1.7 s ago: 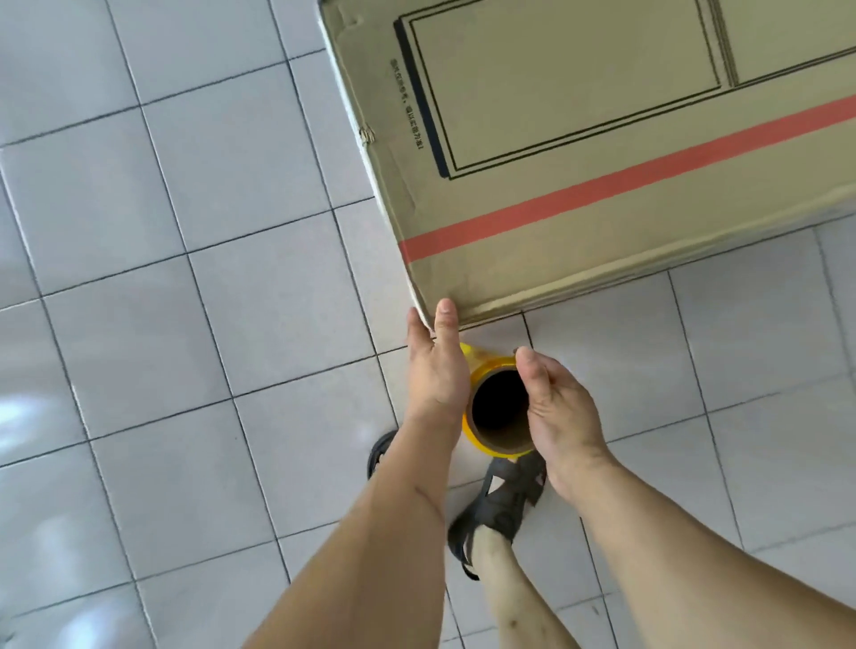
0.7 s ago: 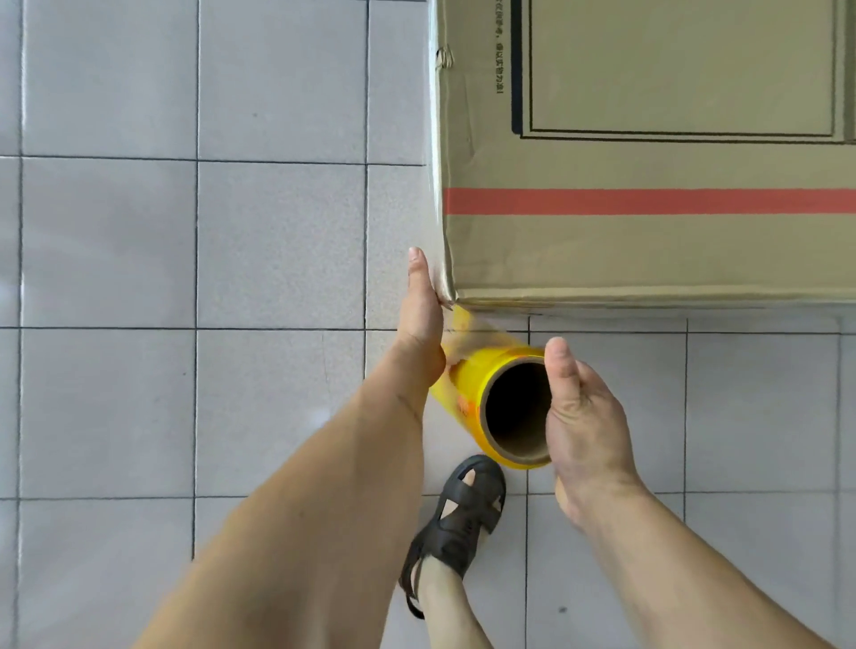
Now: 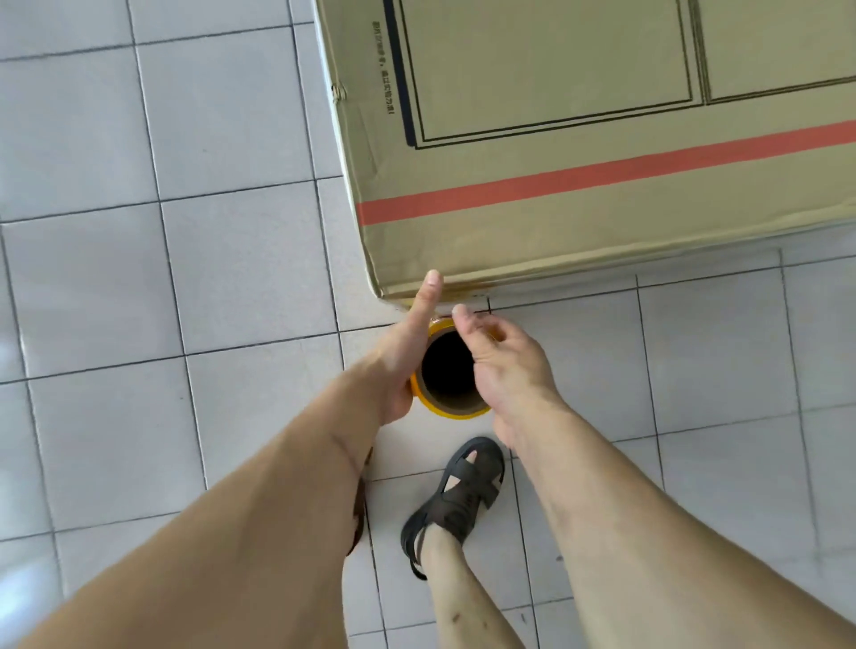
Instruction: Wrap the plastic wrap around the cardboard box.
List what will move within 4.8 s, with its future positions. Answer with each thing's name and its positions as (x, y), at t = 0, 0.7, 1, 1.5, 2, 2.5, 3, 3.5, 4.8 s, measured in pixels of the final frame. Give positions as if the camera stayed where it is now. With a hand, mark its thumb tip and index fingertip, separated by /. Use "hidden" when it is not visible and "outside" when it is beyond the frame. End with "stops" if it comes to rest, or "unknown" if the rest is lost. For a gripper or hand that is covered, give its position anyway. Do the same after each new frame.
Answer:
yellow roll of plastic wrap: (451, 368) (484, 362) (519, 365) (534, 344) (566, 340) (601, 332) (637, 330) (680, 313) (700, 287)
left hand: (464, 273)/(471, 338) (518, 244)/(480, 323) (528, 257)/(518, 335) (569, 236)/(532, 310) (578, 232)/(583, 310) (599, 245)/(634, 311) (631, 238)/(665, 301) (699, 224)/(689, 283) (743, 233)/(735, 254)
right hand: (457, 298)/(465, 317) (551, 302)/(523, 312) (569, 282)/(554, 303) (588, 281)/(575, 301) (641, 282)/(609, 293) (685, 273)/(654, 281) (706, 255)/(680, 265) (747, 239)/(730, 248) (787, 239)/(765, 230)

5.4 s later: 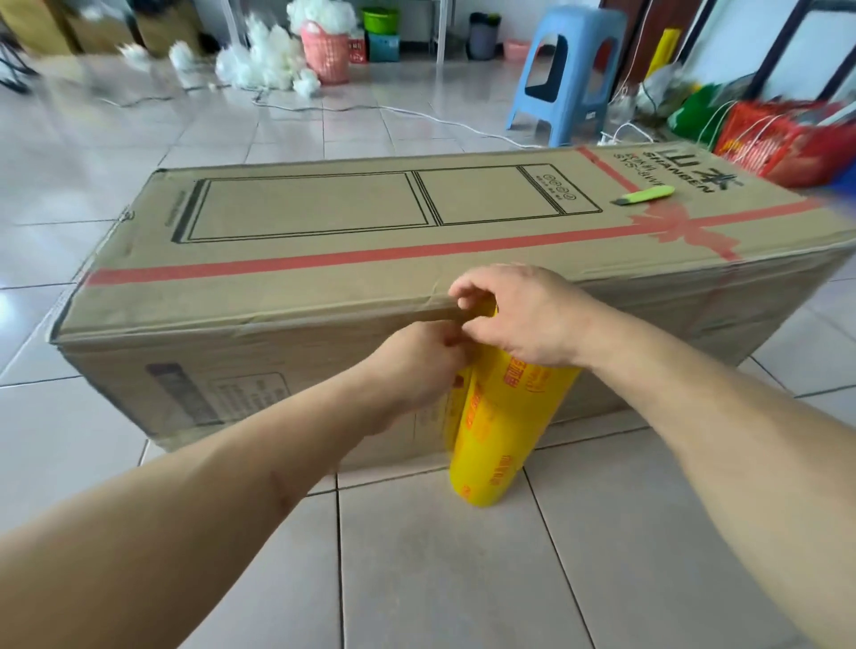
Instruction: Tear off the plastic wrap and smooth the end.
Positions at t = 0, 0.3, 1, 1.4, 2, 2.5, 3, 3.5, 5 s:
yellow roll of plastic wrap: (508, 408) (507, 409) (502, 409) (519, 409) (506, 406) (542, 371) stops
left hand: (466, 349)/(488, 355) (456, 325)/(459, 292) (454, 309)/(465, 308) (434, 299)/(435, 307) (433, 319)/(426, 367) (434, 310)/(429, 385) (442, 320)/(438, 396) (442, 339)/(442, 397) (427, 370)/(431, 409)
right hand: (461, 326)/(445, 299) (478, 337)/(460, 300) (452, 329)/(460, 333) (498, 318)/(511, 333) (463, 328)/(451, 292) (451, 305)/(429, 360) (471, 333)/(425, 374) (464, 328)/(426, 385) (453, 340)/(423, 402)

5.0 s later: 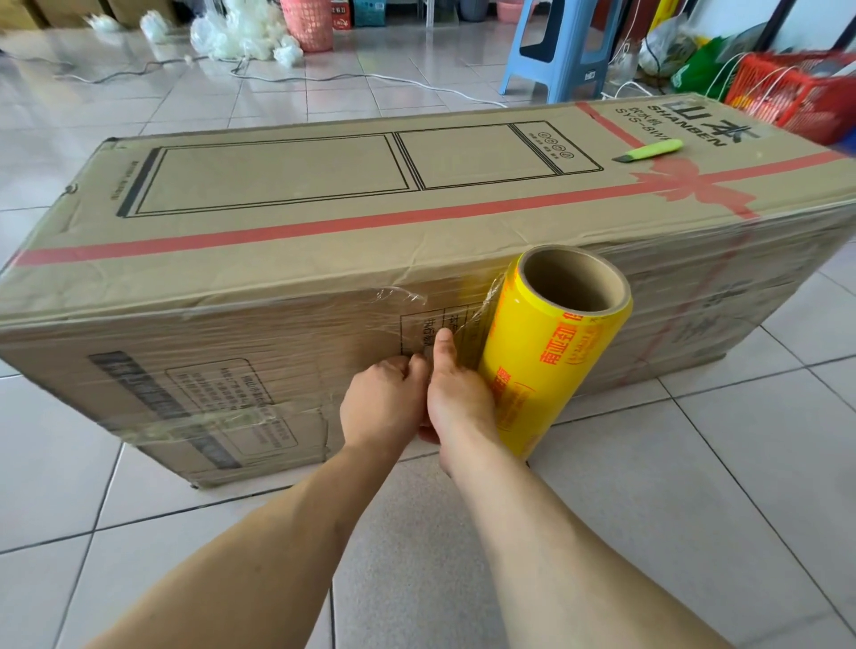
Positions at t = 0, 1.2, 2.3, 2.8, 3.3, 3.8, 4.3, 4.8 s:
left hand: (414, 351)/(417, 393) (422, 357)/(428, 397) (435, 362)/(433, 404) (435, 367)/(434, 412) (424, 372)/(423, 404) (438, 371)/(439, 413) (429, 377)/(425, 415) (439, 379)/(428, 422)
right hand: (438, 317)/(408, 386) (467, 357)/(451, 369) (465, 359)/(428, 394) (460, 360)/(436, 404) (466, 371)/(451, 383) (464, 381)/(453, 385) (452, 371)/(443, 388) (457, 376)/(447, 399)

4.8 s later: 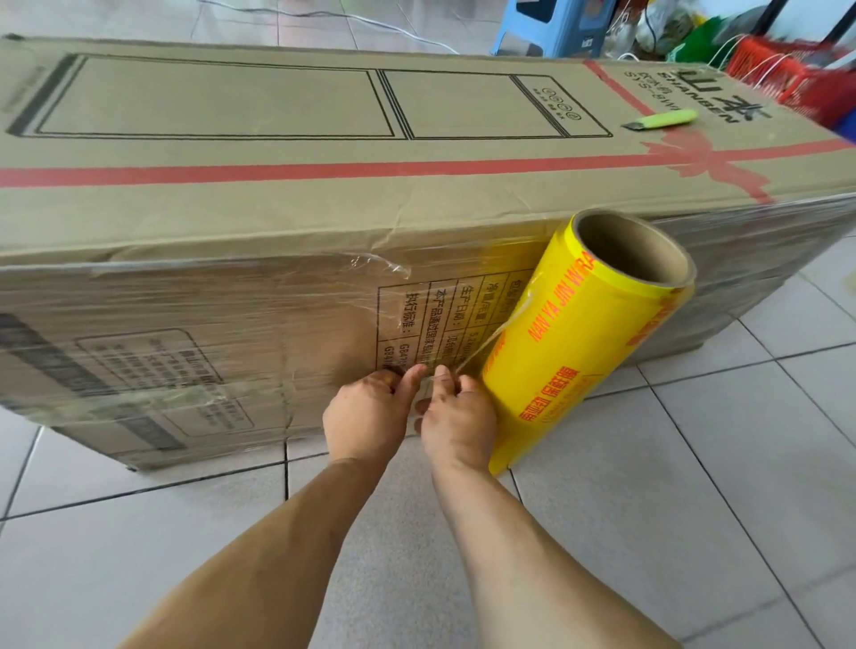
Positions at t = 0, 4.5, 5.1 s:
left hand: (417, 359)/(403, 406) (419, 409)/(401, 427) (390, 371)/(366, 413)
right hand: (438, 357)/(425, 381) (429, 431)/(424, 435) (385, 393)/(368, 414)

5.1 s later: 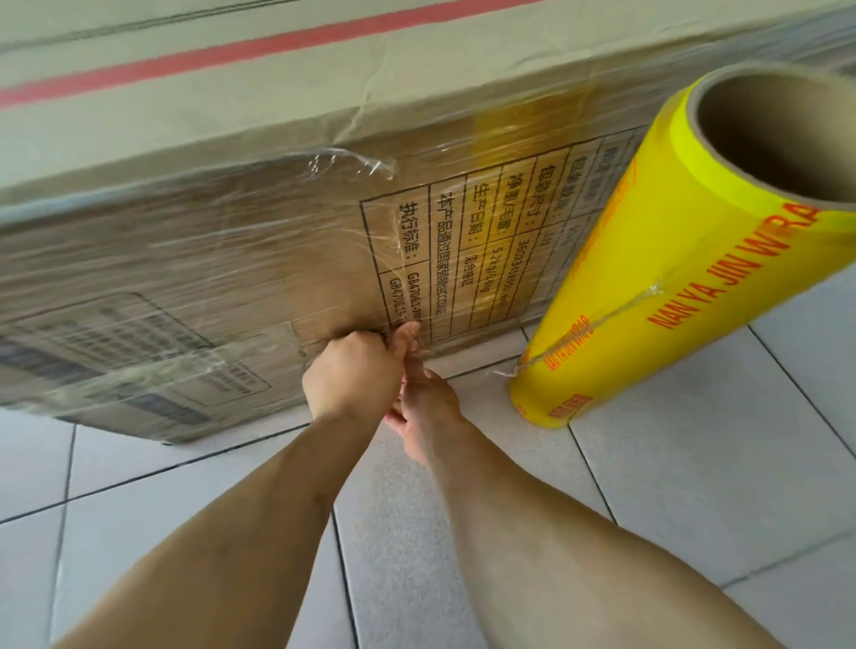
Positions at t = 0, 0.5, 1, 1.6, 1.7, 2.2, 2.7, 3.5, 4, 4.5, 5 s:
left hand: (408, 316)/(390, 364) (385, 297)/(353, 344) (428, 246)/(339, 117) (382, 227)/(313, 121) (407, 223)/(379, 43) (412, 204)/(413, 42) (388, 212)/(415, 57) (357, 202)/(408, 66) (263, 230)/(320, 75) (180, 273)/(277, 194) (113, 279)/(222, 217)

